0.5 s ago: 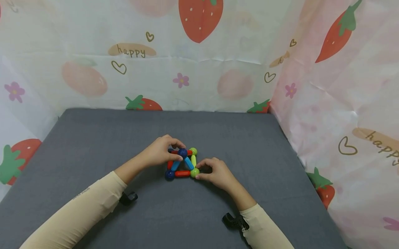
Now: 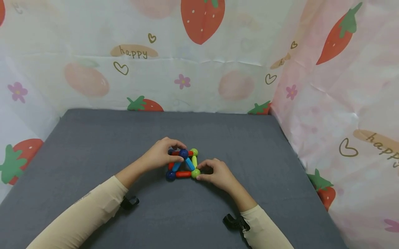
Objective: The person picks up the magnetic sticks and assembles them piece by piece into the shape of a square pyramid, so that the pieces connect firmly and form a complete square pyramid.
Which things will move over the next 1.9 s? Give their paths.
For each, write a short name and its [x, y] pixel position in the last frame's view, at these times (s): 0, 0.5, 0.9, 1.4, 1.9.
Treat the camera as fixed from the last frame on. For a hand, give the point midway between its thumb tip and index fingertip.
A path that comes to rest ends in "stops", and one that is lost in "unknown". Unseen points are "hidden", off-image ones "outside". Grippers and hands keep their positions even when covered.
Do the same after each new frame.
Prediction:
left hand: [184, 153] [177, 152] [169, 157] [169, 166] [170, 169]

